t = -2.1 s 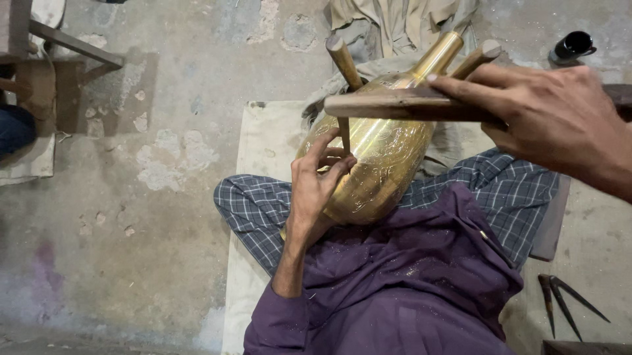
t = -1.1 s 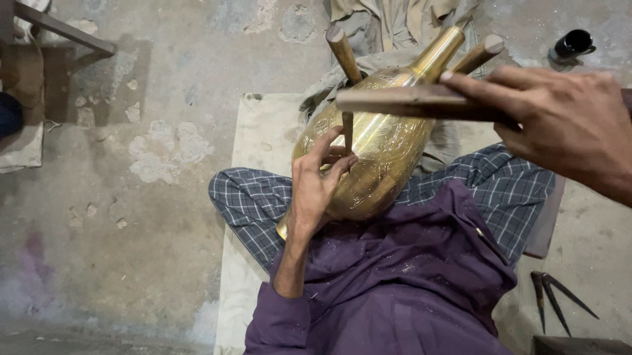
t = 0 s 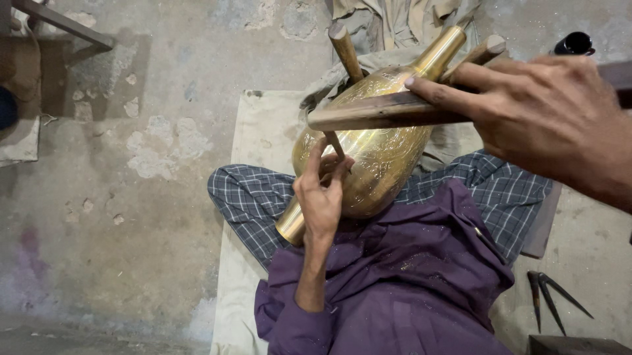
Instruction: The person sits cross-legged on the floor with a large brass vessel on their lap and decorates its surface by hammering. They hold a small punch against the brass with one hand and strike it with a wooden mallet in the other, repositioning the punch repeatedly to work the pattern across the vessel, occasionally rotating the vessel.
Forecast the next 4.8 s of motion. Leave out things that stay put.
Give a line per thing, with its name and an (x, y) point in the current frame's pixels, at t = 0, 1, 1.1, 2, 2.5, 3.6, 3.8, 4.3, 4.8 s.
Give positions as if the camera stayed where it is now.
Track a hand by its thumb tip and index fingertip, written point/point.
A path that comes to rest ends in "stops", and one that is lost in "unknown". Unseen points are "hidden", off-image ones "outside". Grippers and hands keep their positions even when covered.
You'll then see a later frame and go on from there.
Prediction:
long wooden mallet stick: (474, 102) (467, 117) (462, 120) (437, 129) (427, 117) (469, 115) (470, 123) (472, 154) (477, 142)
small metal punch: (338, 149) (324, 177) (324, 180) (322, 181) (327, 163) (341, 141) (356, 143) (355, 142) (343, 134)
left hand: (344, 163)/(328, 136) (340, 174)/(312, 159) (340, 175)/(313, 160) (338, 173)/(313, 158) (341, 165)/(320, 151) (344, 165)/(338, 137) (347, 166)/(350, 134) (355, 156)/(360, 126) (349, 153)/(336, 124)
right hand: (478, 100)/(424, 78) (416, 128)/(363, 120) (406, 140)/(352, 127) (415, 137)/(359, 117) (419, 119)/(372, 90) (466, 118)/(429, 85) (480, 127)/(442, 96) (487, 176)/(467, 126) (475, 161)/(453, 121)

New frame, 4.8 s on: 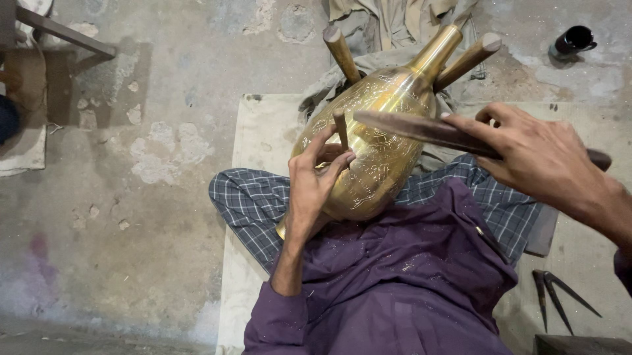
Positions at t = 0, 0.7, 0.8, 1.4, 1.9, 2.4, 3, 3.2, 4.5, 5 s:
long wooden mallet stick: (479, 140) (485, 93) (474, 91) (481, 103) (489, 111) (484, 127) (456, 137) (466, 122) (464, 122) (484, 133)
small metal punch: (343, 135) (348, 134) (348, 134) (344, 140) (333, 157) (324, 165) (326, 180) (328, 172) (344, 156) (343, 163)
left hand: (350, 154)/(336, 125) (351, 155)/(342, 127) (351, 155)/(342, 126) (349, 158)/(339, 131) (342, 159)/(332, 137) (340, 172)/(310, 151) (343, 174)/(321, 161) (345, 173)/(322, 159) (348, 173)/(339, 148) (350, 177)/(336, 152)
right hand: (477, 159)/(454, 120) (495, 105)/(460, 73) (489, 110)/(453, 61) (490, 113)/(451, 81) (497, 122)/(461, 89) (484, 151)/(462, 104) (446, 150)/(402, 126) (441, 133)/(390, 116) (474, 145)/(450, 97) (485, 134)/(442, 117)

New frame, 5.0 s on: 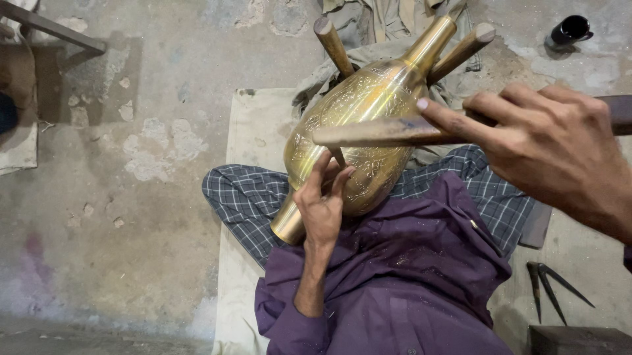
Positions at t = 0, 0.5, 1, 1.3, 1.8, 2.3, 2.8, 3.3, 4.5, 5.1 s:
long wooden mallet stick: (479, 126) (475, 129) (483, 122) (489, 124) (462, 117) (448, 128) (429, 156) (423, 179) (469, 132) (469, 127)
small metal punch: (339, 158) (338, 165) (322, 164) (329, 160) (331, 162) (328, 171) (327, 180) (326, 187) (334, 157) (335, 161)
left hand: (346, 172)/(331, 147) (346, 174)/(329, 153) (335, 173)/(314, 151) (341, 172)/(319, 147) (342, 173)/(319, 146) (342, 177)/(325, 160) (339, 183)/(327, 177) (349, 200)/(334, 185) (341, 173)/(326, 145) (341, 173)/(329, 147)
right hand: (481, 127)/(437, 110) (475, 134)/(440, 110) (484, 130)/(451, 103) (488, 125)/(451, 108) (475, 132)/(435, 91) (449, 133)/(400, 105) (416, 163)/(369, 145) (409, 188)/(347, 182) (477, 151)/(444, 112) (469, 134)/(431, 104)

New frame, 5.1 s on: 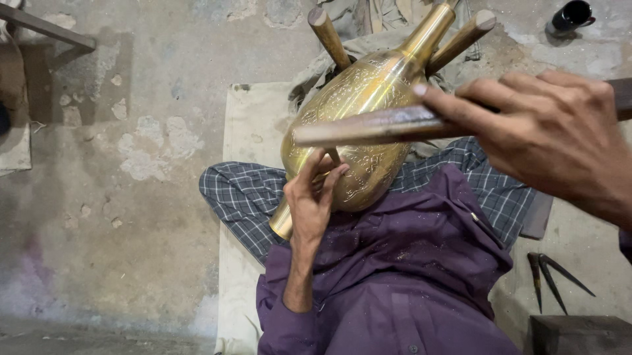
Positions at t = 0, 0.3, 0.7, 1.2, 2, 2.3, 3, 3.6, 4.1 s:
long wooden mallet stick: (469, 118) (438, 106) (474, 116) (474, 120) (463, 131) (466, 133) (469, 121) (466, 127) (472, 132)
left hand: (340, 167)/(327, 142) (340, 168)/(326, 143) (341, 171)/(329, 144) (340, 173)/(329, 148) (342, 177)/(325, 153) (340, 180)/(326, 156) (340, 171)/(329, 148) stops
right hand: (469, 126)/(430, 95) (461, 128)/(426, 82) (481, 119)/(435, 95) (479, 123)/(439, 99) (465, 140)/(432, 104) (476, 142)/(440, 102) (497, 138)/(466, 93) (479, 136)/(450, 97) (478, 137)/(443, 106)

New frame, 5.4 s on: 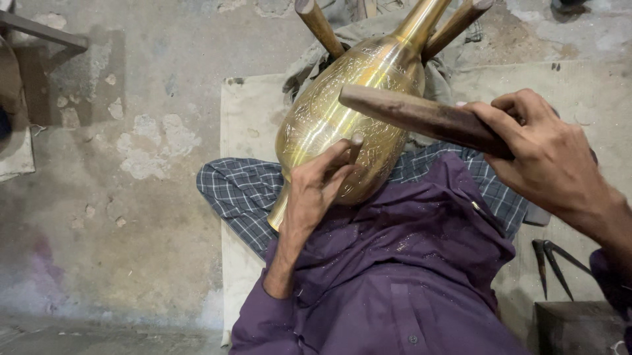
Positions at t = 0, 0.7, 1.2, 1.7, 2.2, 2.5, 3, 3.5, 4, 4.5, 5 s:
long wooden mallet stick: (462, 127) (458, 149) (449, 165) (459, 195) (448, 184) (468, 189) (475, 196) (490, 180) (480, 146) (463, 122) (477, 112)
small metal punch: (354, 153) (361, 152) (383, 160) (396, 175) (396, 166) (400, 172) (400, 170) (393, 156) (350, 148) (344, 146) (342, 145)
left hand: (352, 169)/(349, 138) (356, 170)/(359, 139) (362, 172)/(383, 146) (369, 179)/(396, 166) (369, 170)/(398, 153) (369, 177)/(396, 162) (370, 171)/(399, 158) (363, 170)/(388, 143) (355, 161)/(350, 131) (349, 162)/(336, 133) (345, 164)/(333, 136)
right hand: (482, 150)/(469, 105) (477, 165)/(465, 132) (463, 199)/(468, 160) (442, 217)/(464, 190) (433, 227)/(465, 190) (429, 224)/(456, 194) (434, 221)/(458, 207) (465, 212)/(481, 184) (487, 185)/(500, 137) (486, 154)/(474, 102) (494, 115)/(450, 89)

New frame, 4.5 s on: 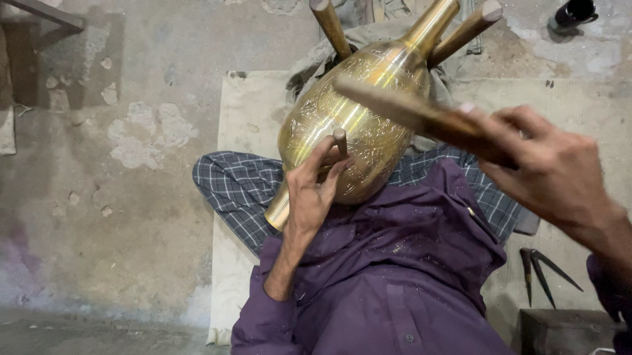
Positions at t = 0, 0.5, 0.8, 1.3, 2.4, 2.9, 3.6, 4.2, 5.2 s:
long wooden mallet stick: (459, 131) (476, 121) (456, 130) (476, 137) (468, 158) (468, 147) (476, 150) (464, 149) (479, 154)
small metal punch: (342, 147) (340, 146) (336, 153) (316, 169) (320, 205) (322, 188) (337, 174) (340, 171) (332, 185)
left hand: (345, 164)/(335, 134) (342, 165)/(332, 137) (340, 166)/(331, 142) (331, 173)/(315, 155) (330, 192)/(322, 174) (336, 178)/(324, 164) (345, 175)/(345, 157) (345, 180)/(342, 165) (344, 180)/(340, 169)
right hand: (479, 163)/(471, 112) (491, 125)/(451, 97) (481, 143)/(453, 101) (495, 150)/(467, 113) (450, 164)/(389, 154) (468, 146)/(413, 135) (484, 143)/(445, 127) (483, 151)/(452, 116) (496, 159)/(448, 137)

